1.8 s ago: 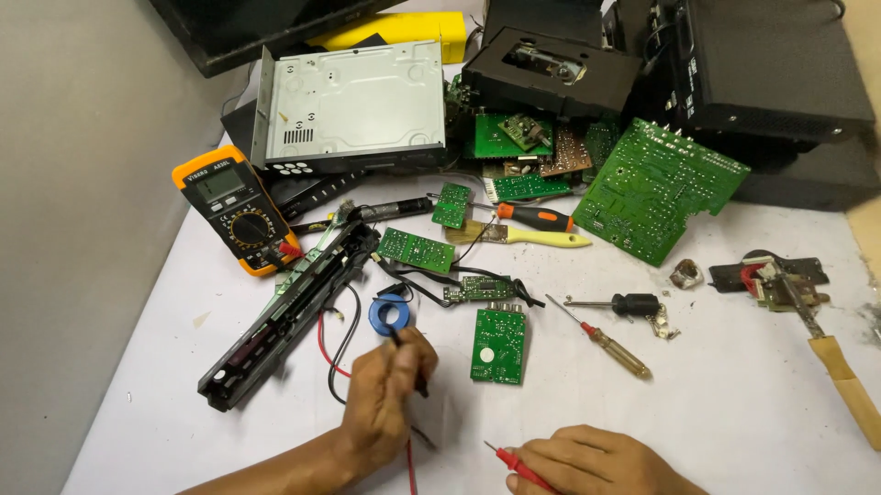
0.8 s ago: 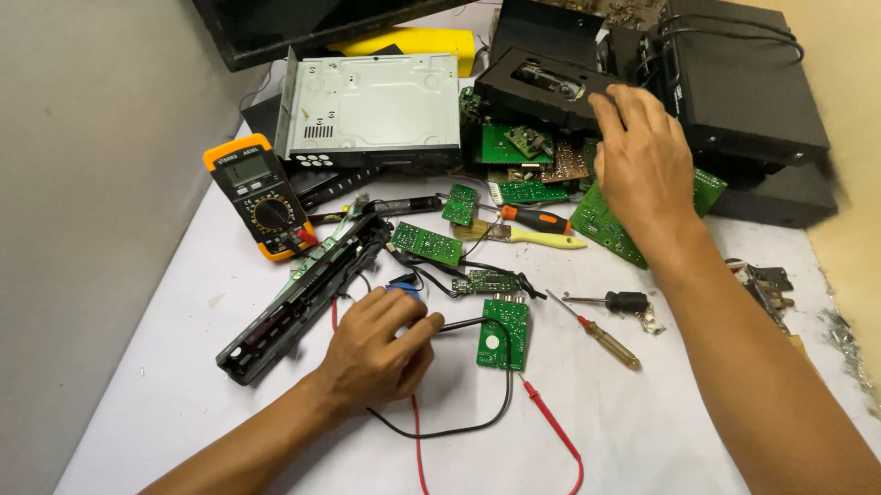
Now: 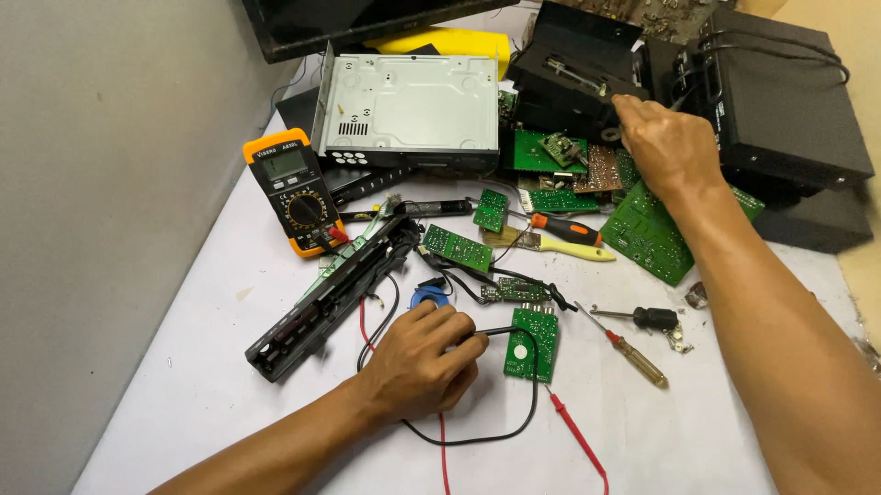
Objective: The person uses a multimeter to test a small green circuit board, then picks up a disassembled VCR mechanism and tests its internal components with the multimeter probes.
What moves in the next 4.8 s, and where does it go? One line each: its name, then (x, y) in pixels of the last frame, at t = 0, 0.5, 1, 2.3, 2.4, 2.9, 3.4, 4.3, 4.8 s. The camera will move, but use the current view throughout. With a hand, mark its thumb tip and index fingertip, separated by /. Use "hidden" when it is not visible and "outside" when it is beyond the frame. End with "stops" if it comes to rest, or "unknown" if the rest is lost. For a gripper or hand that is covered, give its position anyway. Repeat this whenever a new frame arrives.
black disc drive mechanism: (575, 85) (597, 169) (558, 295) (565, 305) (564, 304) (559, 307) (560, 306) (576, 313) (593, 300)
left hand: (473, 345)/(478, 343) (448, 276)/(476, 260) (477, 322)/(486, 273) (484, 331)/(493, 281) (483, 335)/(494, 278) (480, 335)/(478, 284) (486, 333)/(492, 277) (497, 353)/(498, 289) (504, 354)/(493, 307)
right hand: (628, 117)/(617, 97) (677, 219)/(671, 197) (632, 407)/(620, 374) (641, 411)/(643, 374) (640, 409)/(643, 374) (640, 411)/(629, 375) (643, 405)/(630, 377) (652, 428)/(642, 406) (639, 432)/(738, 407)

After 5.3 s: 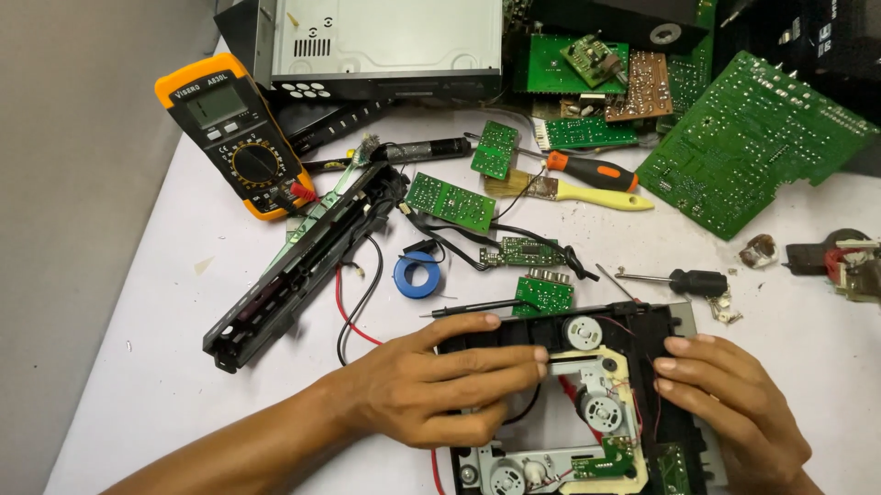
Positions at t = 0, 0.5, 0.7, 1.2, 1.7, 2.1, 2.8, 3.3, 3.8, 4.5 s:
black disc drive mechanism: (578, 406) (587, 394) (600, 377) (600, 357) (590, 343) (589, 343) (592, 347) (590, 343) (570, 333) (567, 338)
left hand: (504, 410)/(487, 416) (469, 322)/(461, 268) (474, 324)/(493, 266) (496, 362)/(512, 274) (492, 356)/(503, 267) (489, 363)/(501, 266) (490, 363)/(504, 266) (502, 381)/(499, 260) (510, 384)/(503, 275) (513, 393)/(505, 279)
right hand: (710, 491)/(666, 383) (697, 400)/(684, 354) (689, 350)/(698, 346) (681, 350)/(689, 341) (680, 323)/(676, 316) (676, 326)/(679, 318) (674, 340)/(689, 320) (668, 338)/(680, 322) (584, 399)/(597, 385) (548, 399)/(548, 380)

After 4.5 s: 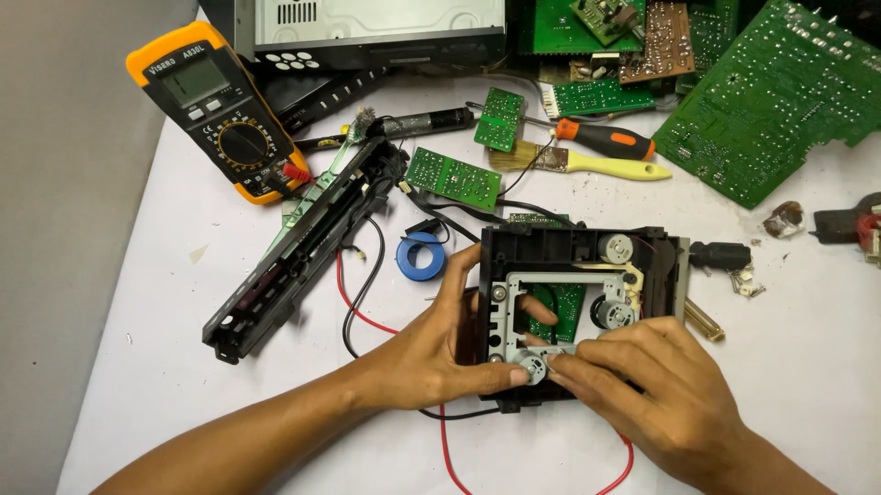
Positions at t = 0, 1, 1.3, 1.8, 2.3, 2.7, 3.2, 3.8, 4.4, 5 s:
black disc drive mechanism: (581, 316) (586, 313) (586, 314) (586, 314) (588, 315) (589, 315) (593, 315) (590, 317) (596, 329) (562, 330)
left hand: (525, 376)/(513, 256) (527, 372)/(516, 247) (528, 374)/(516, 248) (529, 372)/(518, 249) (530, 373)/(520, 247) (529, 374)/(521, 250) (529, 374)/(520, 248) (535, 380)/(519, 253) (523, 413)/(526, 256) (516, 387)/(502, 245)
right hand: (561, 379)/(562, 360) (562, 375)/(559, 360) (573, 378)/(558, 360) (559, 377)/(562, 360) (564, 383)/(562, 359) (555, 374)/(570, 359) (580, 385)/(565, 360) (658, 338)/(650, 307) (649, 357)/(646, 316) (603, 359)/(607, 319)

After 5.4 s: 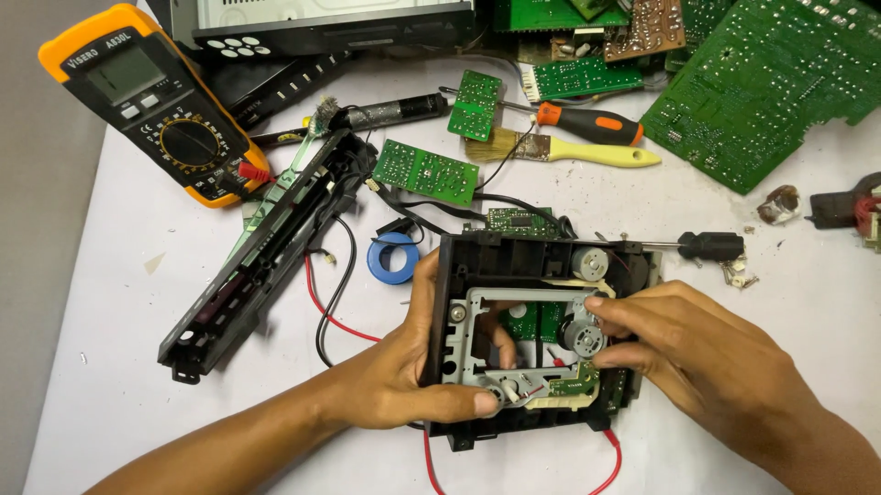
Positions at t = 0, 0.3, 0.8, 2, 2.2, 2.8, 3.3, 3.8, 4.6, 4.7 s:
black disc drive mechanism: (540, 337) (539, 337) (541, 338) (539, 339) (540, 339) (544, 339) (552, 337) (553, 336) (567, 327) (567, 328)
left hand: (492, 400)/(472, 249) (494, 398)/(474, 250) (491, 396)/(448, 235) (493, 397)/(463, 242) (493, 399)/(466, 244) (493, 392)/(447, 235) (495, 393)/(465, 241) (503, 386)/(491, 254) (505, 363)/(501, 258) (505, 363)/(501, 258)
right hand: (601, 366)/(594, 305) (606, 362)/(604, 290) (609, 362)/(605, 292) (636, 357)/(616, 296) (636, 357)/(615, 296) (637, 353)/(617, 297) (650, 343)/(618, 316) (666, 341)/(634, 319) (686, 372)/(685, 342) (684, 372)/(683, 343)

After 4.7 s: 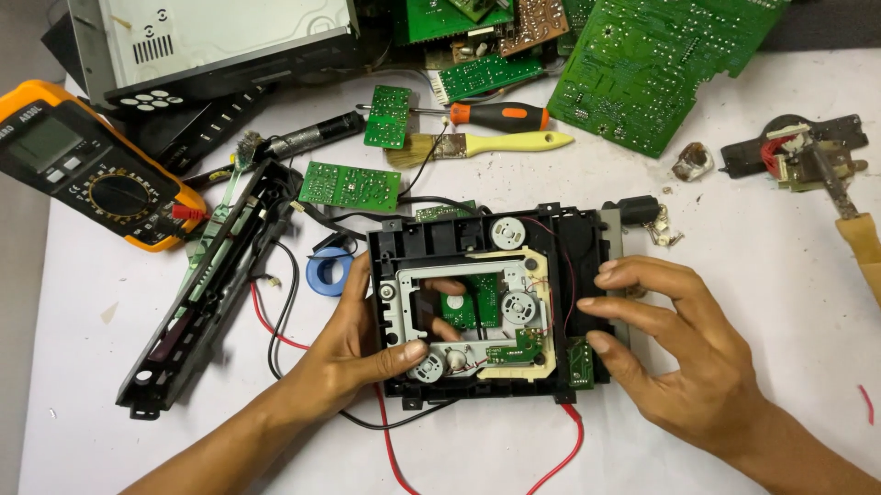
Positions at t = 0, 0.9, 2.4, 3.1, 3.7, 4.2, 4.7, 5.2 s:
black disc drive mechanism: (493, 307) (502, 311) (522, 297) stops
red multimeter probe: hidden hidden (556, 395) (562, 401) (572, 457) (612, 354) (675, 350) (644, 343)
black multimeter probe: hidden hidden (366, 322) (373, 369) (462, 481) (485, 399) (456, 407) (526, 362)
left hand: (422, 346)/(414, 251) (415, 340)/(397, 254) (455, 482)/(426, 478) (463, 436)/(463, 435) outside (477, 441)/(489, 437) (481, 405)/(477, 391) (513, 384)/(517, 370)
right hand: (597, 329)/(590, 302) (589, 310)/(584, 274) (561, 412)/(576, 400) (564, 416)/(599, 417) outside/(576, 466) (636, 414)/(616, 376) (656, 359)/(687, 360) (617, 341)/(626, 318)

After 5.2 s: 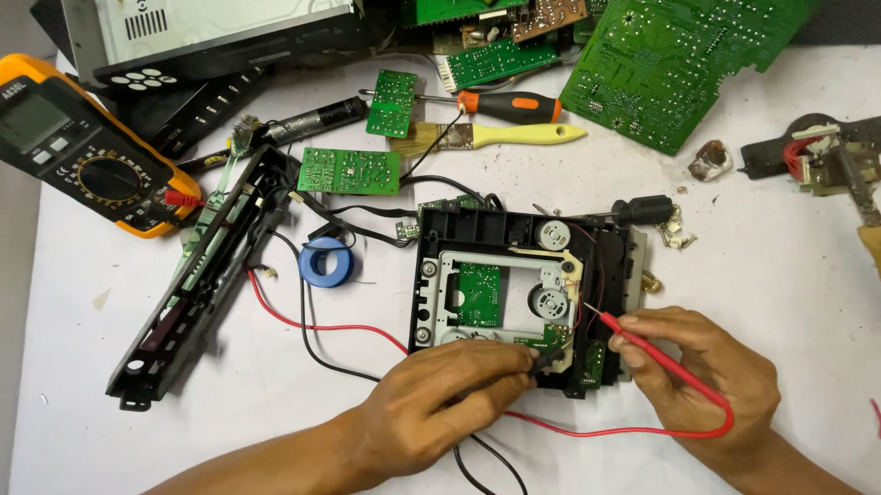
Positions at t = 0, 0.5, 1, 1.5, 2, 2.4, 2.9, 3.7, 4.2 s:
red multimeter probe: (652, 352) (657, 361) (650, 363) (637, 366) (635, 366) (638, 366) stops
black multimeter probe: (530, 370) (519, 377) (508, 384) (496, 393) (487, 395) (486, 397) (481, 398) stops
left hand: (515, 392)/(520, 377) (510, 382)/(539, 349) (517, 375)/(536, 351) (516, 377)/(538, 347) (515, 376)/(534, 346) (517, 373)/(528, 356) (512, 373)/(518, 367) (511, 375)/(512, 375) (510, 373)/(511, 373)
right hand: (624, 348)/(634, 325) (633, 355)/(632, 334) (627, 364)/(632, 347) (610, 364)/(612, 352) (613, 364)/(607, 355) (615, 362)/(601, 354) stops

